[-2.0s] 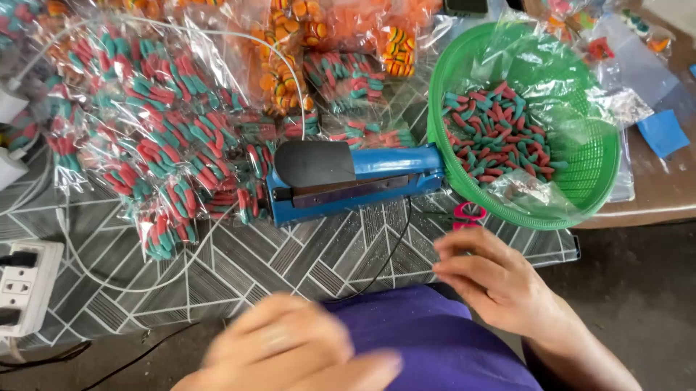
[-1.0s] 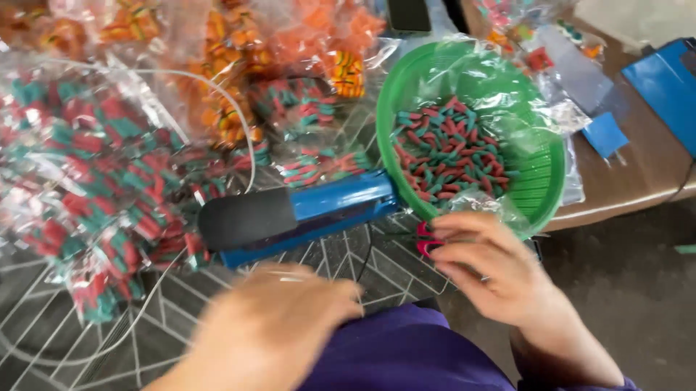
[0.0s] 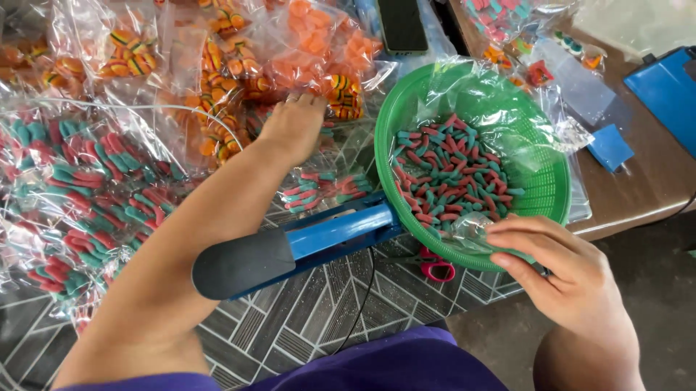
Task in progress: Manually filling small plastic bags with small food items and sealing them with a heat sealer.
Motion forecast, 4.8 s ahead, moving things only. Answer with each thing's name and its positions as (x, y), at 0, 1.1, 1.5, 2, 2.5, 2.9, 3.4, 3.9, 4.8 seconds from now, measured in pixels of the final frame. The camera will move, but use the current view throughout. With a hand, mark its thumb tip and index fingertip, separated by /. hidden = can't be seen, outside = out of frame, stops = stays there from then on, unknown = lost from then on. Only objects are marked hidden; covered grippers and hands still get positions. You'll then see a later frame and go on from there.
blue heat sealer with black-tipped lever: (301, 247) (301, 247) (291, 243) (291, 241) (291, 246) (292, 244) (289, 245) (292, 243) (309, 232)
left hand: (299, 132)/(323, 104) (329, 272)/(336, 270) (327, 262)/(337, 265) (329, 264)/(345, 266) (329, 263)/(347, 273) (329, 265)/(349, 268) (331, 267)/(348, 269) (332, 265)/(345, 271) (335, 261)/(340, 274)
right hand: (495, 258)/(491, 242) (315, 238)/(293, 191) (252, 218)/(261, 156) (256, 208)/(255, 156) (257, 212)/(251, 168) (258, 211)/(251, 172) (258, 210)/(257, 181) (260, 204)/(261, 183) (344, 259)/(314, 238)

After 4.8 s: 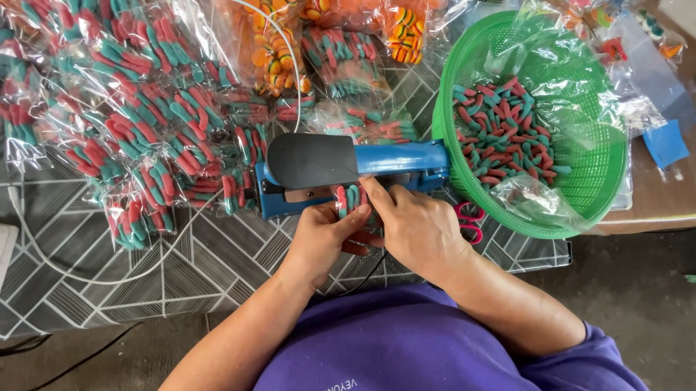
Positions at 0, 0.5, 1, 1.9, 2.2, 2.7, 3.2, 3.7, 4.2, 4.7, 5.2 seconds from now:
blue heat sealer with black-tipped lever: (357, 167) (357, 167) (357, 167) (357, 167) (344, 171) (336, 176) (337, 177) (336, 178) (339, 171) (356, 164) (356, 164)
small clear bag of gummy worms: (350, 200) (344, 202) (353, 198) (352, 214) stops
left hand: (374, 202)/(373, 218) (368, 209)/(369, 221) (373, 203)/(374, 219) (367, 225)/(376, 227) (368, 226)/(379, 228) (368, 223)/(378, 226) (369, 223)/(379, 223) (368, 223)/(379, 225) (368, 224)/(375, 224) (369, 227)/(373, 227) (374, 226)/(370, 234)
right hand: (386, 200)/(360, 173) (363, 199)/(352, 194) (392, 194)/(367, 175) (355, 106)/(331, 73) (316, 124)/(317, 87) (306, 129)/(309, 95) (306, 126)/(308, 98) (308, 126)/(310, 100) (319, 109)/(323, 87) (416, 214)/(399, 200) (389, 201)/(369, 172)

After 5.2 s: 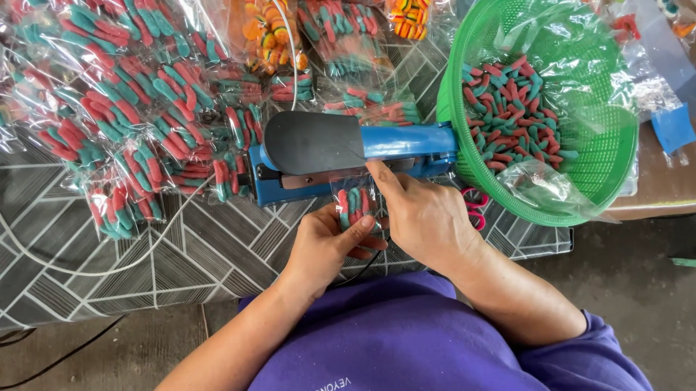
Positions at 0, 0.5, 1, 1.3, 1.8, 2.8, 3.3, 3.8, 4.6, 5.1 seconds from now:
small clear bag of gummy worms: (353, 202) (351, 204) (349, 207) (353, 204) (358, 207) (362, 213) (344, 237) (357, 220) (364, 225) (365, 224)
left hand: (375, 214)/(371, 222) (378, 216)/(373, 223) (377, 216)/(372, 223) (377, 217)/(371, 225) (378, 229)/(369, 218) (326, 192)/(338, 202) (332, 177)/(339, 169) (353, 203)/(357, 198) (357, 212)/(359, 200) (359, 213)/(361, 201)
right hand: (391, 188)/(371, 157) (378, 193)/(350, 168) (370, 192)/(345, 177) (391, 185)/(369, 172) (388, 199)/(384, 196) (370, 211)/(362, 209) (353, 254)/(350, 236) (552, 149)/(547, 147) (547, 123)/(546, 120) (532, 130)/(531, 125)

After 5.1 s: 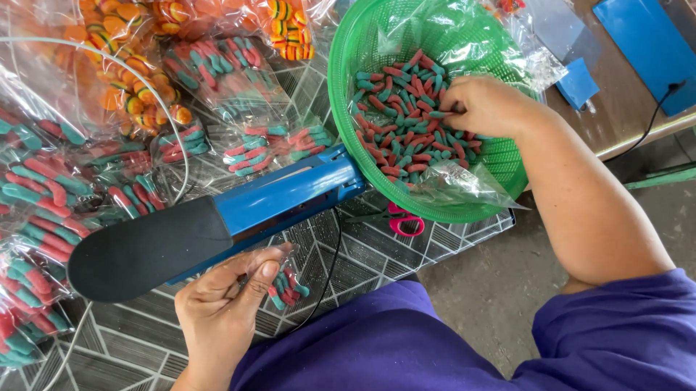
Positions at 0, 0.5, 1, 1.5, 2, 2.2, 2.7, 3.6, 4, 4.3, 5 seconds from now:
small clear bag of gummy worms: (283, 278) (284, 278) (284, 277) (277, 286) (279, 291) (277, 294) (280, 291) (285, 291) (288, 294) (288, 283) (289, 279)
pink and blue gummy worms: hidden (430, 117) (431, 119) (398, 193) (300, 247) (302, 242) (286, 251) (287, 261) (290, 273) (299, 254) (298, 250)
left hand: (273, 269)/(274, 254) (274, 267)/(275, 253) (272, 266)/(273, 252) (286, 263)/(283, 254) (286, 262)/(293, 259) (288, 261)/(293, 259) (293, 252)/(290, 243) (299, 260)/(296, 242) (300, 264)/(298, 246) (293, 271)/(287, 251) (291, 267)/(281, 249)
right hand: (445, 122)/(445, 115) (440, 124)/(425, 114) (438, 122)/(426, 111) (417, 182)/(410, 169) (315, 239)/(306, 230) (313, 235)/(308, 227) (301, 247)/(294, 241) (291, 248)/(293, 249) (292, 268)/(292, 263) (403, 121)/(389, 114) (398, 93)/(400, 70)

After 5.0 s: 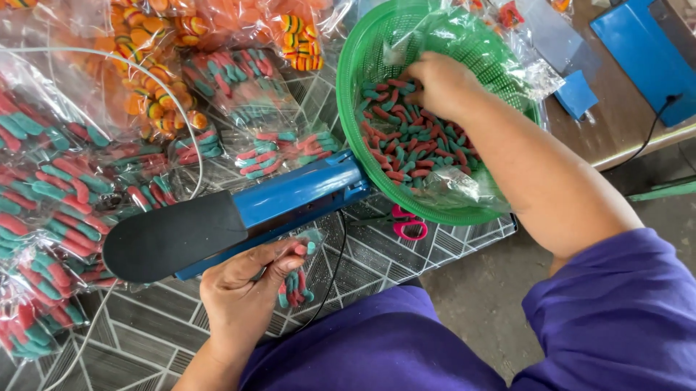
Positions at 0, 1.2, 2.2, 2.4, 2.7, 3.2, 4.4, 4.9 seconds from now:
small clear bag of gummy worms: (296, 277) (293, 292) (306, 281) (304, 286) (312, 263) (311, 257) (314, 262) (314, 275)
pink and blue gummy worms: hidden hidden (306, 258) (306, 263) (316, 253) (314, 245) (319, 250) (316, 266)
pink and blue gummy worms: hidden hidden hidden hidden hidden hidden (407, 212) (324, 252)
left hand: (298, 265)/(289, 247) (311, 262)/(309, 246) (325, 271)/(316, 248) (324, 269)/(319, 250) (320, 272)/(313, 245) (316, 262)/(310, 237) (324, 272)/(316, 242) (323, 288)/(320, 266)
right hand: (403, 103)/(405, 82) (304, 252)/(301, 257) (324, 265)/(315, 257) (331, 262)/(319, 267) (406, 179)/(390, 174) (446, 136)/(421, 134) (421, 218)/(404, 191) (339, 257)/(328, 238)

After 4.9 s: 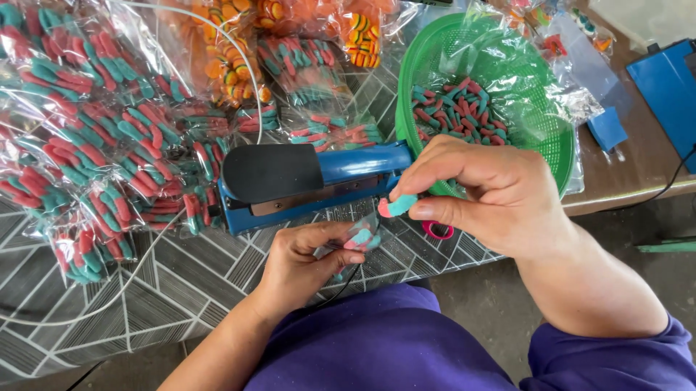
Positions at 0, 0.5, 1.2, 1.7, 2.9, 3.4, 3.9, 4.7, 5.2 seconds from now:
small clear bag of gummy worms: (357, 244) (343, 241) (343, 240) (340, 245) (333, 243) (343, 227) (347, 231) (346, 229) (342, 221)
pink and blue gummy worms: (360, 237) (342, 233) (341, 235) hidden hidden (340, 226) (346, 230) (346, 229) (340, 217)
pink and blue gummy worms: (397, 205) (351, 215) (378, 271) (339, 248) (342, 242) (394, 208) (371, 222) (361, 220) (353, 211)
left hand: (364, 258)/(364, 237) (351, 255)/(346, 229) (349, 249)/(348, 224) (355, 253)/(353, 227) (351, 242)/(342, 211) (355, 243)/(344, 225) (361, 246)/(351, 219) (362, 239)/(345, 229) (360, 231)/(342, 220)
right hand: (409, 212)/(402, 193) (370, 220)/(358, 215) (409, 255)/(386, 261) (354, 240)/(340, 245) (353, 240)/(351, 229) (412, 200)/(409, 187) (382, 209)/(385, 198) (372, 204)/(370, 204) (359, 194)/(361, 196)

